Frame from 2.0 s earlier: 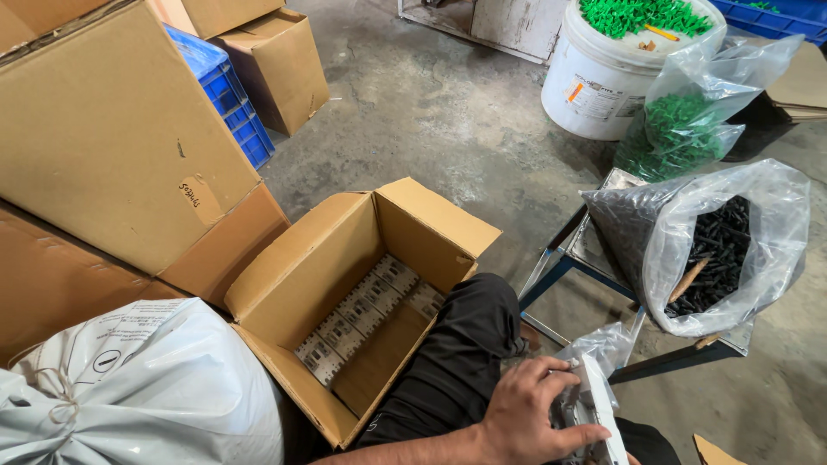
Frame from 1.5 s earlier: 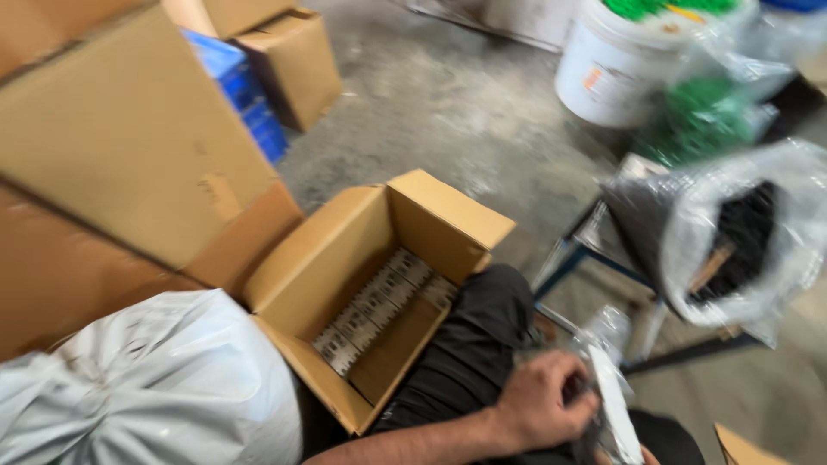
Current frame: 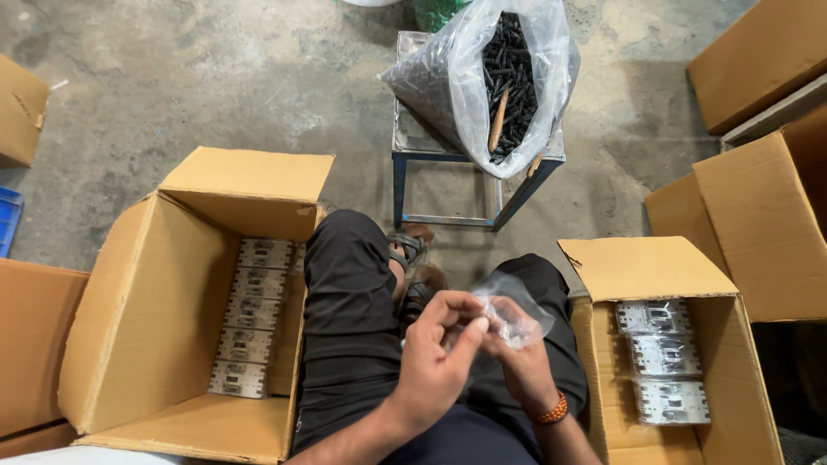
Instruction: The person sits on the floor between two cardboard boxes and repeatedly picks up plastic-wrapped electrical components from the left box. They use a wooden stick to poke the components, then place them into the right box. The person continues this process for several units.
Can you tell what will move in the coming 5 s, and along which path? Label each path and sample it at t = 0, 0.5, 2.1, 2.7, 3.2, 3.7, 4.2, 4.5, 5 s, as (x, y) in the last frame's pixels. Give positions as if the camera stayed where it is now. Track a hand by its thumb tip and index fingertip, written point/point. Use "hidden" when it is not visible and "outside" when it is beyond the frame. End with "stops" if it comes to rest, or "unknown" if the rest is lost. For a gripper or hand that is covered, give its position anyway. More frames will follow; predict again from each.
plastic-wrapped white electrical component: (501, 325) (448, 364) (651, 429) stops
plastic-wrapped white electrical component: (300, 258) (300, 258) (300, 258) (300, 258) (280, 251) (173, 224) (389, 298) (413, 285) (420, 281)
left hand: (486, 328)/(485, 310) (449, 342)/(438, 326) (356, 292)/(354, 288) (308, 306)/(306, 314) (312, 256)/(318, 257) (231, 259)/(236, 248) (406, 292)/(411, 272) (404, 268)/(412, 257) (398, 263)/(416, 260)
right hand: (482, 339)/(477, 310) (466, 334)/(448, 320) (616, 298)/(604, 308) (541, 296)/(552, 307) (533, 309)/(546, 316) (511, 289)/(517, 287) (453, 306)/(451, 300) (496, 306)/(497, 304) (481, 315)/(473, 300)

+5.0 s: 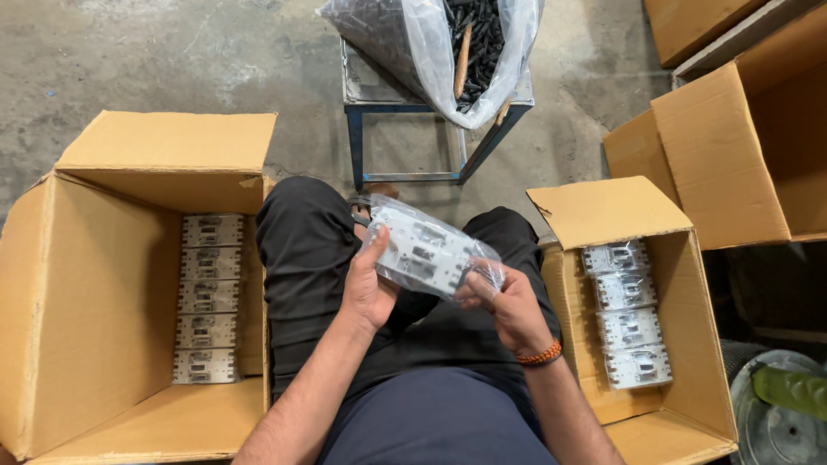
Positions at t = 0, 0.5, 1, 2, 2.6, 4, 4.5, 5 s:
plastic-wrapped white electrical component: (423, 251) (452, 264) (467, 269) (393, 251) (388, 253) (394, 251) (390, 250) (388, 246)
wooden stick tool: (461, 62) (461, 62) (461, 62) (461, 62) (461, 62) (461, 62) (460, 163) (458, 263)
left hand: (380, 230)/(398, 224) (368, 227)/(388, 228) (383, 245)/(383, 219) (391, 247)/(409, 237) (386, 244)/(404, 234) (398, 248)/(403, 229) (387, 242)/(402, 230) (389, 243)/(397, 225)
right hand: (472, 276)/(462, 261) (503, 276)/(496, 266) (521, 278)/(507, 276) (484, 86)/(481, 75) (485, 111)/(486, 104) (429, 265)/(429, 257) (457, 86)/(459, 73) (461, 268)/(458, 255)

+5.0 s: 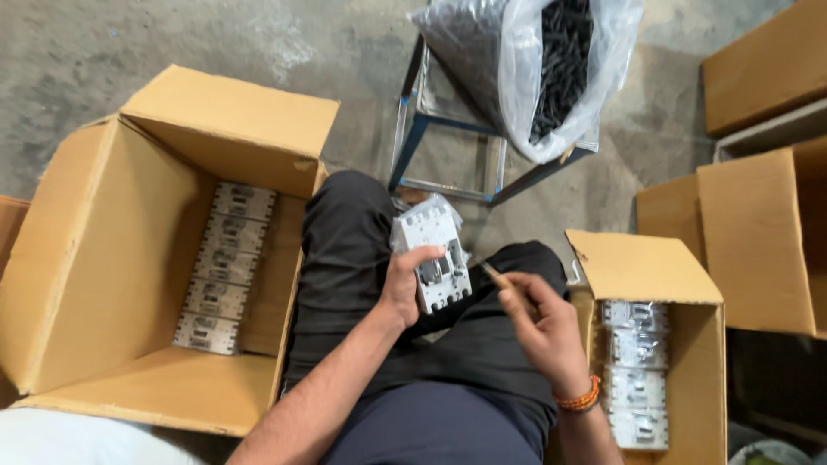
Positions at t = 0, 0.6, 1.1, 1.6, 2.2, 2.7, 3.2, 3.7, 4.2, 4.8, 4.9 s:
plastic-wrapped white electrical component: (434, 256) (436, 262) (440, 263) (444, 262) (459, 264) (439, 265) (437, 265) (458, 276) (488, 294) (501, 296) (500, 297)
wooden stick tool: (509, 289) (504, 320) (503, 322) (496, 312) (487, 318) (508, 297) (548, 95) stops
left hand: (437, 253)/(445, 236) (443, 265)/(444, 238) (445, 265)/(450, 238) (452, 274)/(453, 241) (460, 292)/(467, 255) (442, 276)/(447, 241) (436, 267)/(448, 244) (428, 269)/(461, 253) (458, 274)/(446, 241) (486, 292)/(472, 263) (485, 291)/(469, 264)
right hand: (505, 293)/(504, 280) (496, 317)/(498, 302) (493, 319)/(496, 304) (493, 316)/(496, 302) (499, 319)/(488, 331) (521, 313)/(499, 304) (548, 159)/(575, 120) (476, 306)/(469, 294) (516, 330)/(519, 304) (503, 351)/(521, 322) (500, 354)/(520, 325)

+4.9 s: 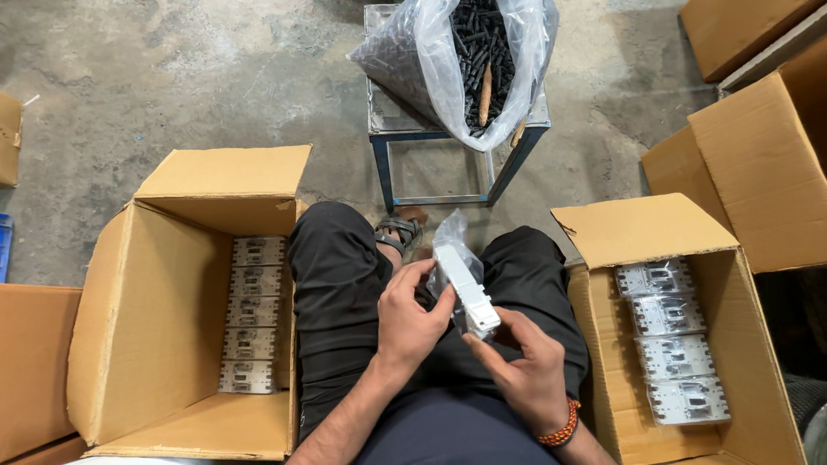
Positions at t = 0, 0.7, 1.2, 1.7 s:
plastic-wrapped white electrical component: (464, 287) (464, 290) (473, 304) (473, 311)
left hand: (450, 284)/(433, 262) (466, 295)/(464, 277) (449, 283)/(453, 284) (489, 347)/(484, 305)
right hand: (471, 339)/(486, 309) (496, 308)/(498, 290) (513, 325)/(524, 265) (480, 307)/(469, 298)

